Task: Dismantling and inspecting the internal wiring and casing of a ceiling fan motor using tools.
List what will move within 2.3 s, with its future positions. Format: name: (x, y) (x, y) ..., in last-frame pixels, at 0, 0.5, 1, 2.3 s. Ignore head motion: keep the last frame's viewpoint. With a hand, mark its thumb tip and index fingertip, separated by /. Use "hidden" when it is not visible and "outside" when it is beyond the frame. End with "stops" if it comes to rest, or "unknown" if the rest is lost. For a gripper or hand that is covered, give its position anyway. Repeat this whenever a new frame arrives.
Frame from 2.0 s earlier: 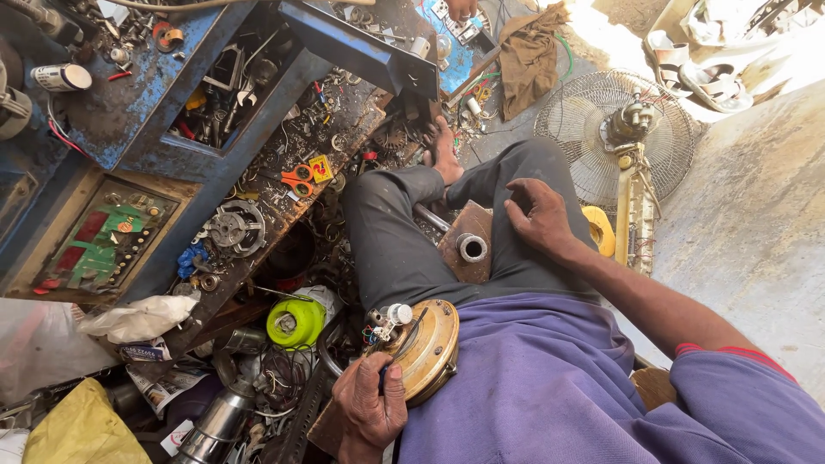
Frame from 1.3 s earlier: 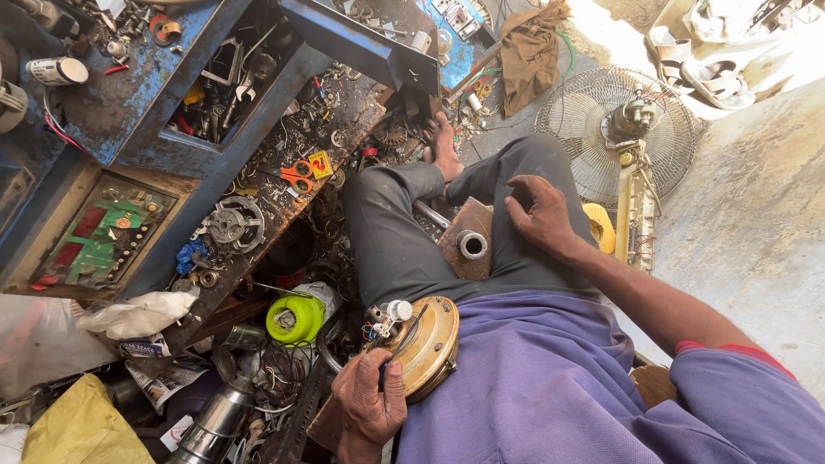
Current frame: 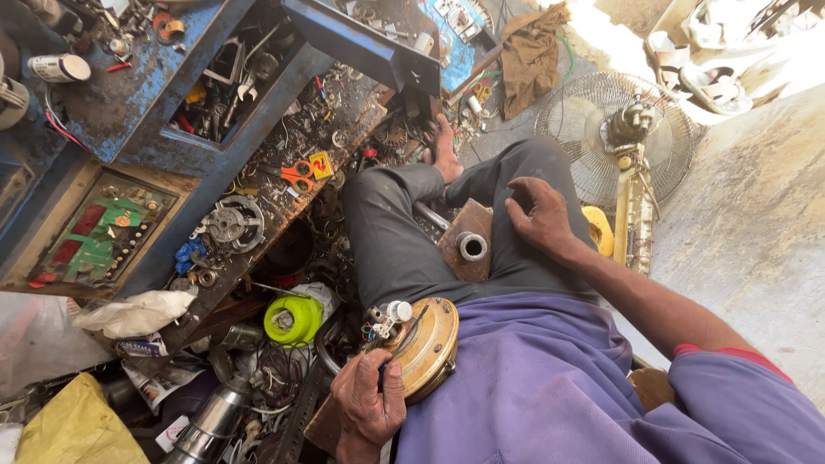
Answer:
right hand: (510, 202)/(511, 185) (470, 128)/(480, 115) (466, 199)/(473, 184) (467, 198)/(469, 186)

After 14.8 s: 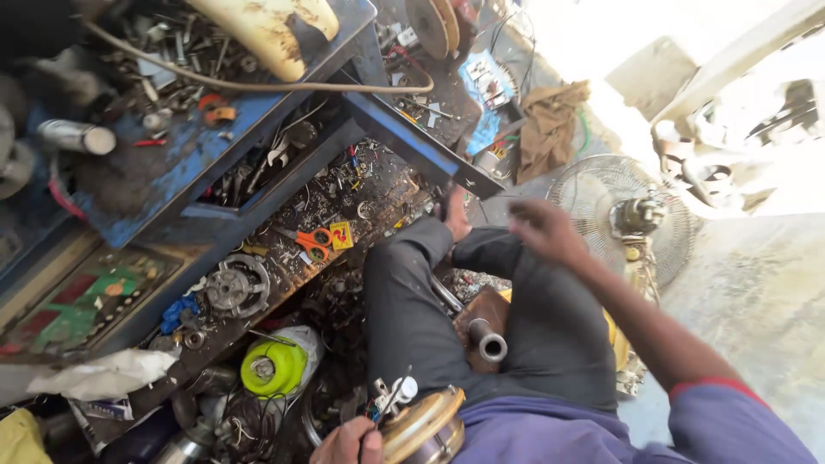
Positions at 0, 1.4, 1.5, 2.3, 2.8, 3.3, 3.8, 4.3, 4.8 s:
brass-coloured ceiling fan motor: (420, 425) outside outside outside outside outside outside (424, 444) (439, 388)
thin metal hand tool: hidden outside outside outside outside outside (374, 463) (334, 416) (327, 372)
left hand: (372, 428)/(369, 423) outside outside outside outside outside outside (335, 455)/(331, 447) (342, 401)/(353, 393)
right hand: (512, 227)/(512, 206) (403, 445)/(376, 420) (399, 431)/(378, 415) (390, 402)/(394, 396) (397, 409)/(391, 396) (392, 407)/(398, 400) (388, 404)/(392, 396) (392, 418)/(389, 399) (425, 359)/(417, 356)

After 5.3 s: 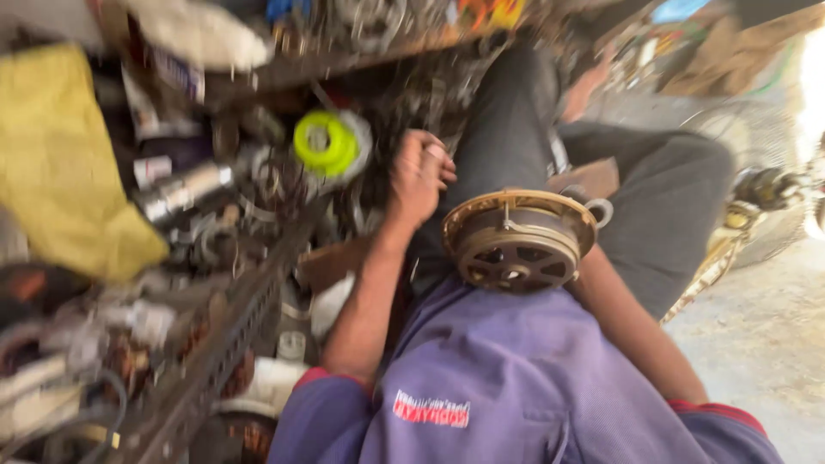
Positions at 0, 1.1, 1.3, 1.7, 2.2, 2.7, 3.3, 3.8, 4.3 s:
brass-coloured ceiling fan motor: (518, 241) (541, 230) (545, 228) (553, 226) (538, 172) (576, 170) (558, 153) (571, 150) hidden
thin metal hand tool: hidden hidden hidden hidden hidden (411, 165) (461, 177) (517, 189) (374, 170)
copper and cream motor cover: hidden hidden hidden (383, 119) (360, 167) (519, 200) (521, 187) (593, 156) (602, 166)
left hand: (437, 148)/(439, 148) (382, 114)/(373, 108) (380, 118)/(371, 109) (377, 158)/(377, 128) (300, 207)/(301, 174) (436, 195)/(446, 176) (450, 172)/(453, 145) (534, 223)/(509, 140) (378, 200)/(373, 195)
right hand: (533, 201)/(519, 204) (537, 195)/(515, 203) (541, 190)/(518, 197) (554, 190)/(530, 193) (581, 214)/(558, 210) (596, 220)/(577, 215) (577, 189)/(558, 182) (525, 174)/(508, 169) (474, 220)/(457, 220)

